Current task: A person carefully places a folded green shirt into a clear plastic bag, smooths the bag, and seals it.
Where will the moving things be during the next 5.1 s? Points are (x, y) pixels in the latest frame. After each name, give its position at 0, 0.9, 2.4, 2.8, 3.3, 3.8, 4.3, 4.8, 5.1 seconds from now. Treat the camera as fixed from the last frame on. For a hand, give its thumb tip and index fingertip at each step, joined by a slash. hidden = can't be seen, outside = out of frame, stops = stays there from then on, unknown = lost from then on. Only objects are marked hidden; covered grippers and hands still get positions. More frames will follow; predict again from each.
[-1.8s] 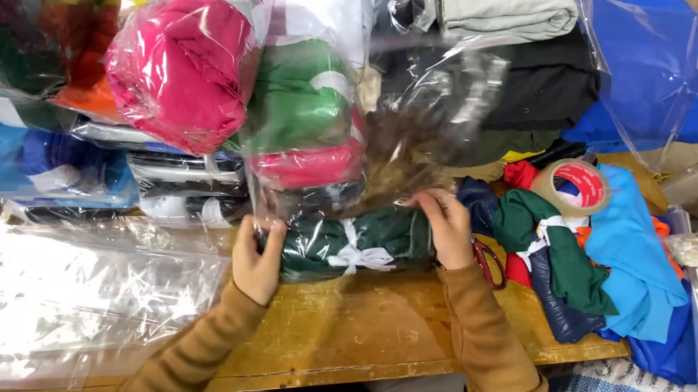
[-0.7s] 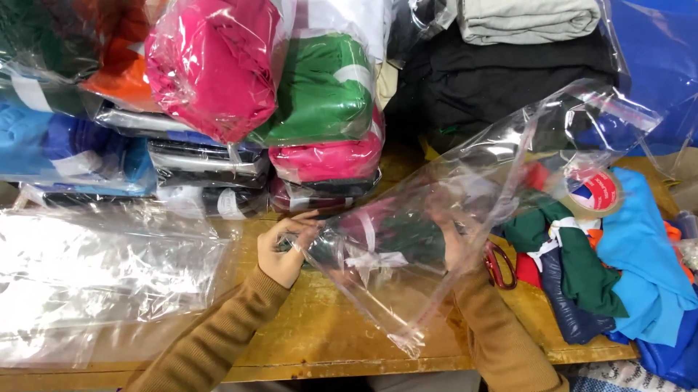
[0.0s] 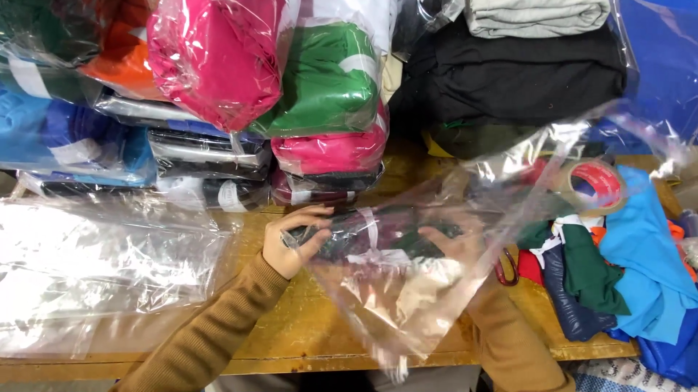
folded dark green shirt tied with white ribbon: (373, 237) (371, 232) (373, 230) (369, 237) (366, 240) (366, 239) (365, 237) (381, 271) (378, 270)
clear plastic bag: (436, 240) (438, 251) (446, 227) (442, 211) (443, 215) (446, 212) (442, 197) (390, 221) (387, 218)
left hand: (333, 232)/(330, 226) (324, 252)/(319, 193) (334, 239)/(325, 208) (331, 224)/(325, 210) (325, 226)/(321, 222) (324, 225)/(321, 223) (325, 218)/(320, 215) (340, 247)/(281, 208) (386, 285)/(361, 249)
right hand: (420, 230)/(432, 212) (425, 242)/(433, 229) (429, 244)/(435, 232) (428, 246)/(434, 234) (430, 255)/(435, 243) (431, 227)/(435, 216) (433, 226)/(437, 215) (485, 228)/(503, 208) (389, 268)/(388, 254)

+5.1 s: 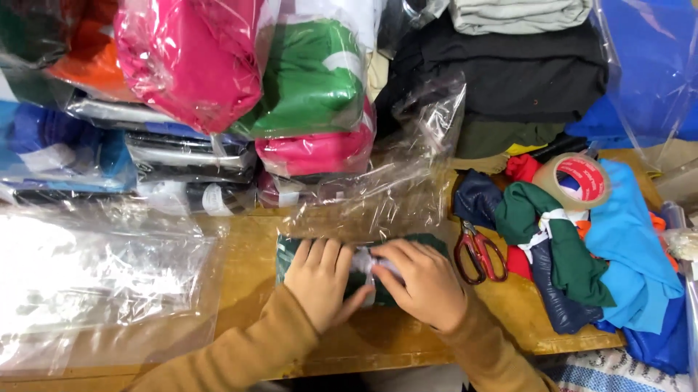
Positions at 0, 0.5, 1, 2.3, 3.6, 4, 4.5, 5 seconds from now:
folded dark green shirt tied with white ribbon: (365, 270) (361, 273) (364, 308) (367, 323) (359, 336) stops
clear plastic bag: (373, 218) (371, 223) (364, 255) (371, 269) (364, 275) stops
left hand: (373, 285)/(348, 250) (371, 269)/(346, 251) (355, 275)/(340, 258) (375, 292)/(359, 253) (354, 282)/(362, 243) (347, 281)/(355, 250) (345, 273)/(357, 243) (321, 216)/(304, 192)
right hand: (376, 268)/(375, 254) (366, 255)/(367, 246) (388, 251)/(384, 242) (381, 315)/(354, 280) (376, 295)/(355, 281) (373, 289)/(352, 286) (375, 275)/(362, 252) (433, 208)/(441, 201)

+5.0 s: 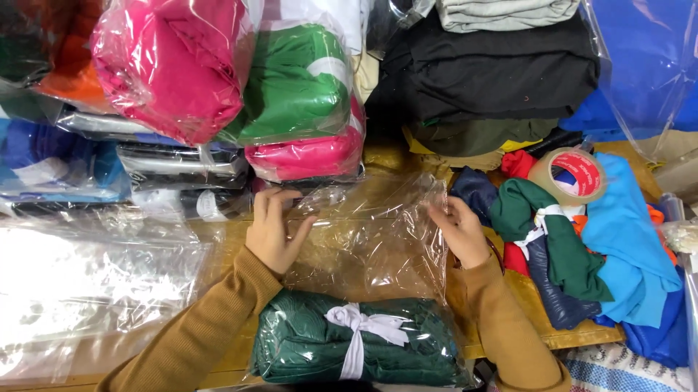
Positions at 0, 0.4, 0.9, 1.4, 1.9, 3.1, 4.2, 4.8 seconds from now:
folded dark green shirt tied with white ribbon: (356, 340) (355, 340) (356, 336) (356, 335) (357, 331) (345, 330) (358, 329) (353, 332)
clear plastic bag: (358, 281) (359, 278) (355, 281) (353, 278) (354, 276) (344, 273) (352, 270) (348, 276)
left hand: (314, 219)/(296, 195) (281, 207)/(280, 205) (278, 203)/(257, 187) (268, 218)/(259, 223) (266, 211)/(265, 208) (261, 208)/(272, 220) (349, 362)/(333, 291) (348, 360)/(323, 283)
right hand: (427, 207)/(436, 199) (450, 214)/(446, 210) (428, 197)/(424, 195) (439, 202)/(433, 211) (436, 210)/(429, 213) (262, 346)/(259, 299) (364, 293)/(335, 293) (351, 347)/(342, 271)

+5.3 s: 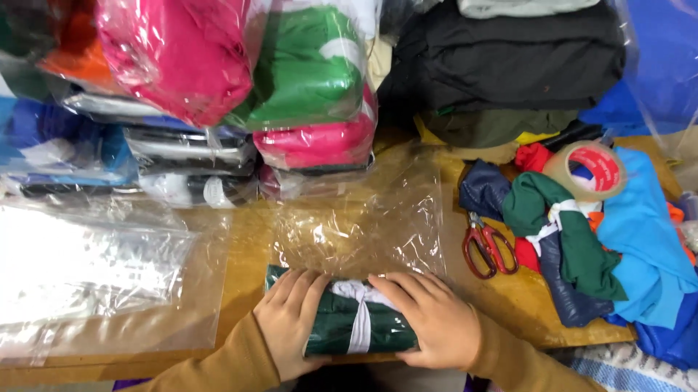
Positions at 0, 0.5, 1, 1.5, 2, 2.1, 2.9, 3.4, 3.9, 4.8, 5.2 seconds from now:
folded dark green shirt tied with white ribbon: (362, 314) (363, 313) (365, 317) (361, 309) (363, 312) (363, 311) (364, 316) (362, 319) (361, 331) stops
left hand: (331, 361)/(328, 277) (314, 370)/(307, 271) (324, 365)/(314, 261) (355, 353)/(341, 277) (342, 360)/(332, 268) (341, 358)/(332, 270) (321, 339)/(334, 259) (323, 311)/(356, 281) (326, 262)/(337, 246) (290, 206)/(278, 191) (299, 198)/(289, 190)
right hand: (396, 356)/(370, 282) (423, 360)/(406, 278) (423, 364)/(417, 259) (387, 352)/(363, 289) (401, 365)/(386, 284) (403, 349)/(387, 286) (450, 299)/(407, 259) (411, 266)/(370, 273) (382, 259)/(369, 241) (462, 196)/(464, 194) (478, 171)/(472, 166)

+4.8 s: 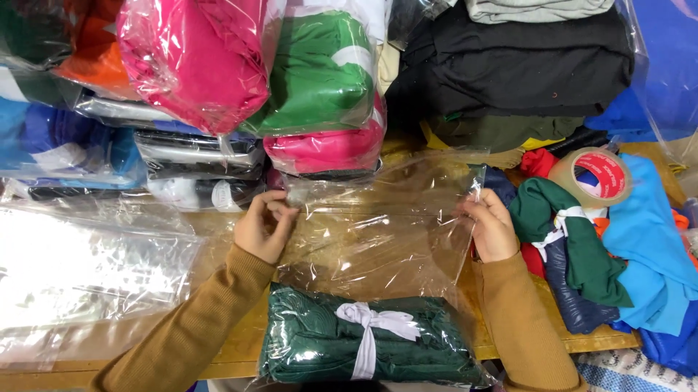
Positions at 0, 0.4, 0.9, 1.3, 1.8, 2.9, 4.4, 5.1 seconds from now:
folded dark green shirt tied with white ribbon: (366, 340) (366, 340) (366, 340) (365, 338) (365, 334) (364, 333) (365, 268) (358, 253)
clear plastic bag: (371, 274) (371, 274) (368, 274) (368, 275) (366, 276) (365, 275) (366, 241) (359, 229)
left hand: (296, 212)/(285, 197) (305, 204)/(295, 196) (283, 200)/(269, 186) (291, 227)/(283, 230) (286, 236)/(277, 242) (278, 243)/(269, 244) (278, 290)/(277, 259) (285, 287)/(282, 239)
right hand: (466, 204)/(469, 202) (483, 179)/(477, 174) (441, 236)/(433, 214) (452, 224)/(446, 212) (452, 253)/(446, 246) (454, 260)/(456, 271) (470, 244)/(470, 237) (456, 238)/(453, 229)

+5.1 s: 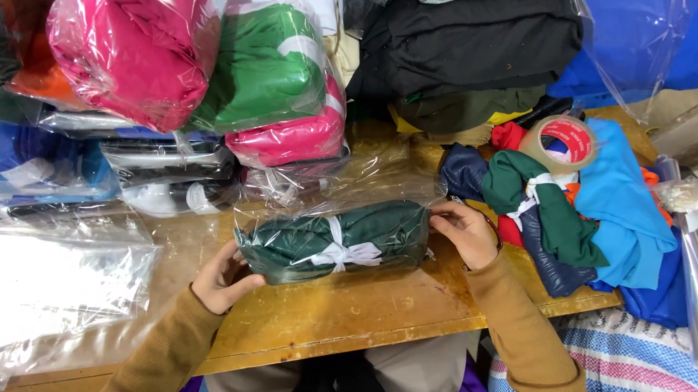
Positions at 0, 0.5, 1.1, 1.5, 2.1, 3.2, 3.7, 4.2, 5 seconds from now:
folded dark green shirt tied with white ribbon: (336, 241) (338, 243) (341, 247) (339, 247) (340, 256) (331, 260) (332, 255) (339, 240) (342, 274)
clear plastic bag: (336, 218) (340, 219) (342, 221) (342, 222) (342, 222) (362, 194) (363, 182) (363, 173) (351, 213)
left hand: (268, 281)/(260, 234) (261, 268)/(257, 256) (281, 275)/(273, 251) (280, 280)/(270, 247) (256, 268)/(243, 233) (221, 249)/(226, 243) (215, 243)/(224, 236) (285, 266)/(273, 232) (242, 229)/(261, 236)
right hand: (433, 217)/(430, 209) (436, 222)/(437, 219) (445, 218)/(441, 216) (445, 218)/(441, 219) (459, 224)/(448, 213) (512, 200)/(510, 191) (501, 199)/(489, 190) (429, 218)/(421, 210) (429, 231)/(427, 211)

